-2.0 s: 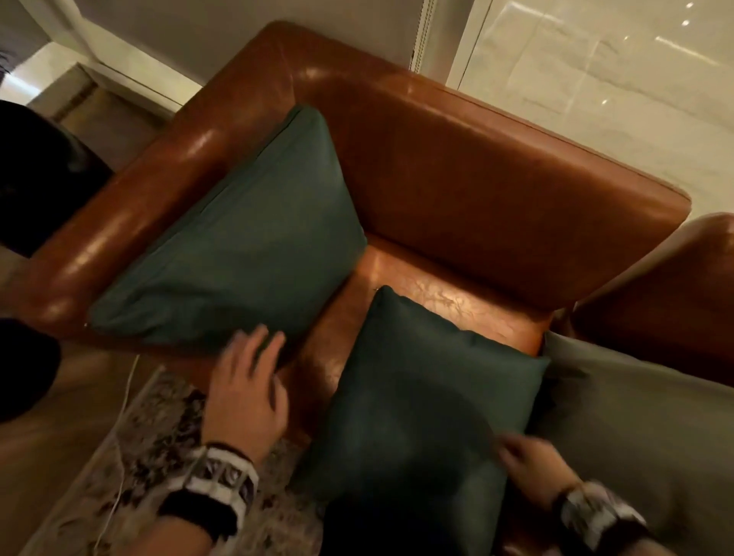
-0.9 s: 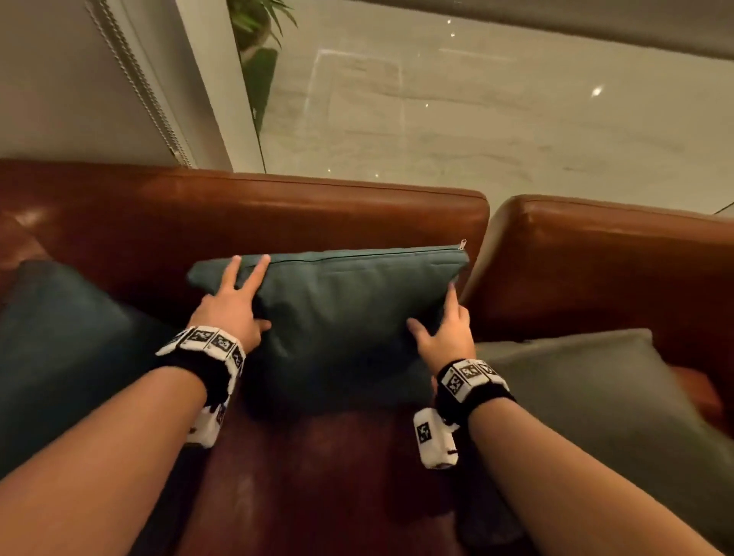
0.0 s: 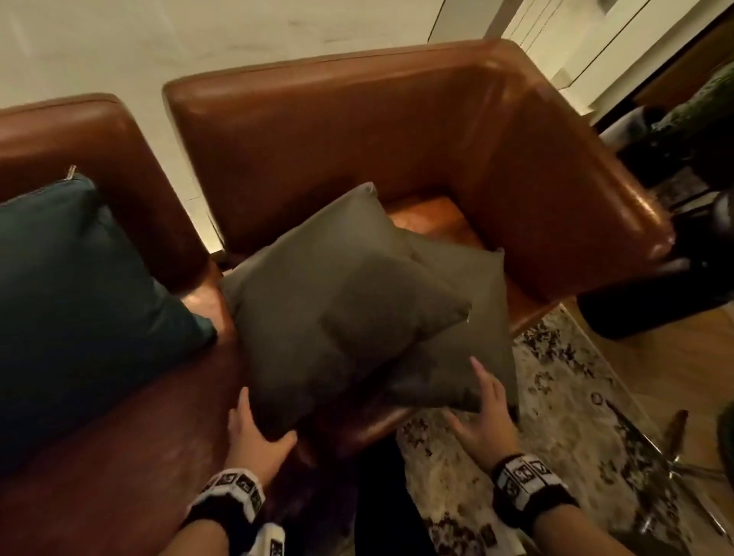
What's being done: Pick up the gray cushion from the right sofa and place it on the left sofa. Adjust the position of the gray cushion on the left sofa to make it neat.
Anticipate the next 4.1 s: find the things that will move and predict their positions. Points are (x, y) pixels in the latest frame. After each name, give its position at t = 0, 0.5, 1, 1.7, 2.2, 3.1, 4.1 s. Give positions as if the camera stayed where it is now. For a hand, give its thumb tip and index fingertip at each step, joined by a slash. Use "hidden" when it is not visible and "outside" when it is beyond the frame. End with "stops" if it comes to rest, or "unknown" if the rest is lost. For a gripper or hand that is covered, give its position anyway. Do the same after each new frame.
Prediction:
gray cushion: (338, 304) (330, 200) (312, 191) (495, 183) stops
gray cushion: (459, 332) (459, 332) (459, 332) (483, 297) (534, 226) (561, 196) (550, 207)
left hand: (297, 433)/(246, 389) (227, 240)/(173, 213) (228, 217)/(157, 191) (440, 325)/(429, 324) (450, 230)/(429, 205) (540, 137)/(542, 108) (559, 160)/(547, 156)
right hand: (443, 413)/(468, 362) (442, 132)/(445, 111) (425, 142)/(433, 112) (448, 373)/(469, 325) (563, 255)/(580, 228) (641, 236)/(643, 235) (615, 209)/(610, 228)

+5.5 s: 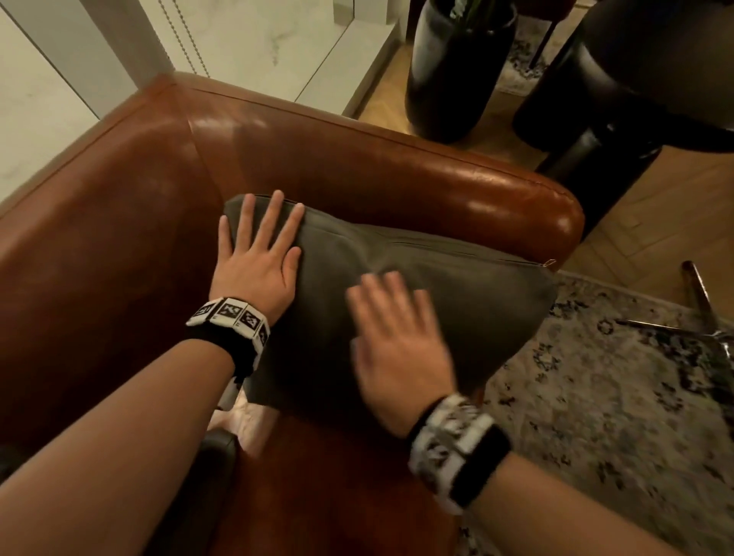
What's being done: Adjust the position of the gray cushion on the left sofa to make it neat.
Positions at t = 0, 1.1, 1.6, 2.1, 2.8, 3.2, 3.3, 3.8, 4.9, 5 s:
gray cushion: (384, 315) (360, 317) (375, 322) (378, 328) (378, 324) (383, 315) (387, 314) (398, 323) (369, 319) (368, 319)
left hand: (297, 249)/(297, 205) (311, 338)/(301, 298) (322, 248)/(309, 208) (384, 247)/(369, 244) (354, 274)/(367, 234) (349, 263)/(351, 223) (339, 265)/(331, 221) (375, 316)/(378, 265) (306, 219)/(277, 223) (303, 214)/(277, 221)
right hand: (361, 339)/(360, 288) (397, 341)/(375, 288) (452, 270)/(470, 241) (415, 242)/(424, 244) (378, 328)/(384, 277) (420, 454)/(379, 438) (409, 435)/(374, 415) (459, 274)/(478, 228) (464, 256)/(488, 272) (466, 258)/(491, 274)

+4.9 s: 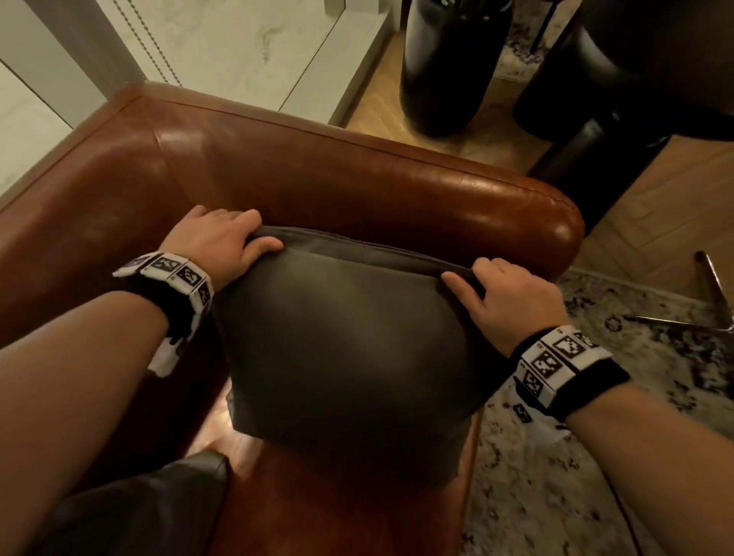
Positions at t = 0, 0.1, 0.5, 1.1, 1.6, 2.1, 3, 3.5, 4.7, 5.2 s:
gray cushion: (350, 344) (348, 344) (320, 348) (329, 359) (336, 348) (342, 350) (351, 349) (357, 343) (356, 333) (351, 329)
left hand: (279, 238)/(250, 242) (277, 233)/(251, 239) (205, 231)/(209, 246) (300, 239)/(301, 229) (267, 234)/(256, 223) (202, 248)/(189, 217) (192, 258)/(200, 266) (208, 305)/(220, 317) (224, 377)/(228, 369) (217, 387)/(226, 380)
right hand: (450, 274)/(478, 289) (452, 276)/(480, 291) (380, 260)/(390, 250) (365, 249)/(372, 249) (420, 265)/(432, 246) (484, 307)/(511, 259) (547, 324)/(531, 315) (524, 368)/(515, 354) (469, 410)/(474, 396) (450, 436)/(453, 417)

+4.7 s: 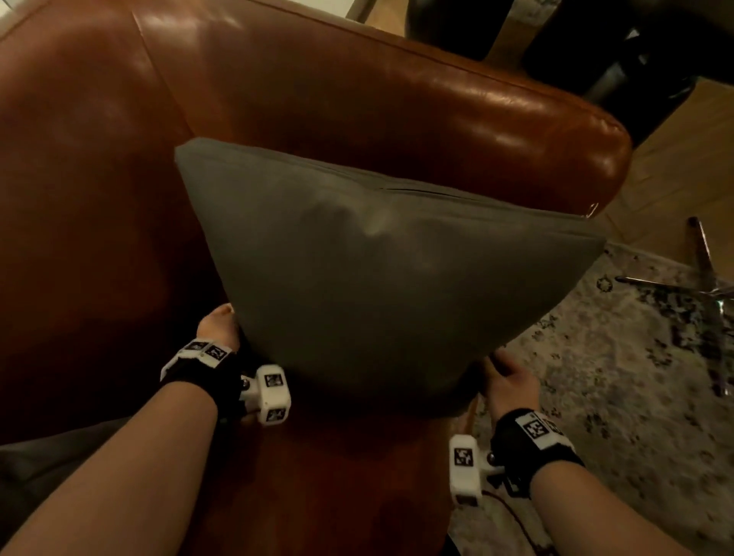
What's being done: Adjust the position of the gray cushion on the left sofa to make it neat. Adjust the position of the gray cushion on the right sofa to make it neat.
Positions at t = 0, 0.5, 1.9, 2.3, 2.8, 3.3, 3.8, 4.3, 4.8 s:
gray cushion: (40, 470) (40, 470) (40, 470) (40, 470) (40, 470) outside (65, 531) (90, 511) (92, 515)
gray cushion: (367, 275) (360, 271) (410, 266) (385, 256) outside stops
left hand: (223, 318)/(226, 311) (215, 328)/(224, 323) (370, 175)/(374, 174) (219, 147)/(250, 141) (92, 521)/(107, 458) outside outside outside outside
right hand: (483, 356)/(486, 343) (460, 381)/(462, 364) (454, 193)/(455, 200) (482, 186)/(509, 212) (240, 367)/(209, 347) outside outside outside outside

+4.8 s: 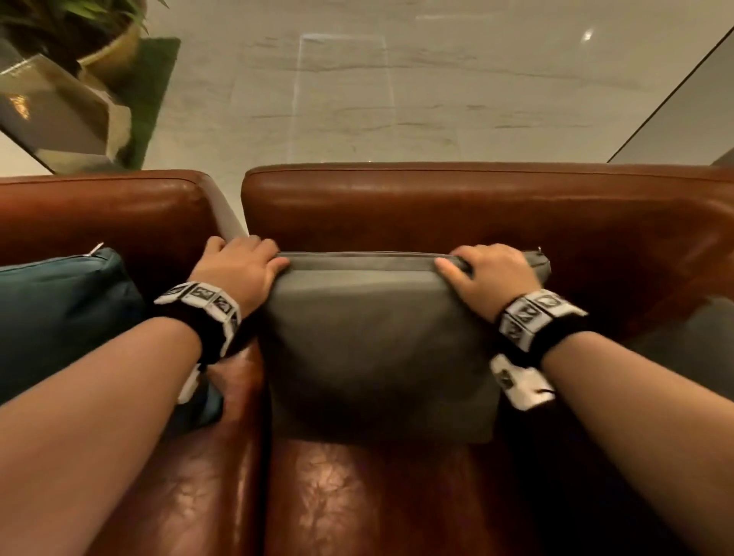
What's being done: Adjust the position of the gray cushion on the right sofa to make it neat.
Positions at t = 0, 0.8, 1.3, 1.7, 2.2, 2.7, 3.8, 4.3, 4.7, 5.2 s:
gray cushion: (384, 344) (384, 342) (384, 349) (381, 342) (376, 338) (372, 346) (374, 334) (384, 331) (379, 335) (366, 338)
left hand: (289, 258)/(276, 261) (234, 281)/(240, 287) (250, 315)/(258, 317) (258, 339)/(255, 343) (248, 338)/(256, 346) (239, 315)/(236, 312) (251, 329)/(256, 332) (260, 368)/(268, 370) (262, 401)/(262, 399) (311, 328)/(303, 284)
right hand: (434, 262)/(449, 267) (544, 264)/(547, 270) (538, 295)/(530, 301) (564, 320)/(558, 318) (521, 317)/(518, 317) (520, 298)/(518, 296) (512, 316)/(508, 313) (519, 337)/(513, 334) unknown

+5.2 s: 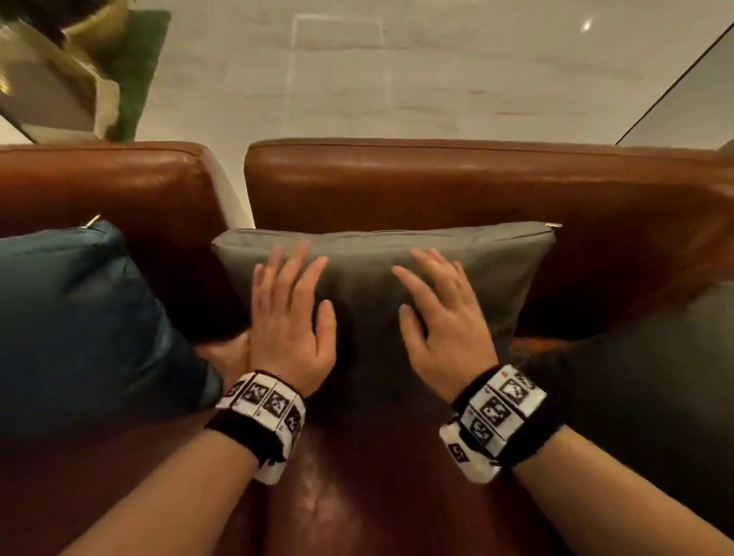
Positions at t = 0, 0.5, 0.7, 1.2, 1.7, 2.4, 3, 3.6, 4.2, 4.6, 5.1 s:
gray cushion: (378, 315) (384, 320) (385, 321) (386, 320) (384, 323) (388, 325) (387, 327) (384, 315) (385, 319) (381, 317) (387, 335)
left hand: (322, 305)/(314, 260) (335, 243)/(315, 204) (345, 239)/(327, 236) (297, 229)/(280, 232) (236, 264)/(238, 271) (237, 296)/(240, 300) (257, 344)/(258, 347) (263, 341)/(266, 347) (270, 365)/(267, 363) (269, 403)/(264, 406) (295, 306)/(275, 271)
right hand: (408, 307)/(406, 268) (427, 235)/(433, 217) (420, 231)/(428, 232) (479, 222)/(496, 236) (530, 252)/(529, 258) (537, 280)/(522, 285) (512, 319)/(504, 321) (513, 335)/(515, 333) (512, 368)/(504, 362) (501, 384)/(505, 387) (479, 274)/(487, 251)

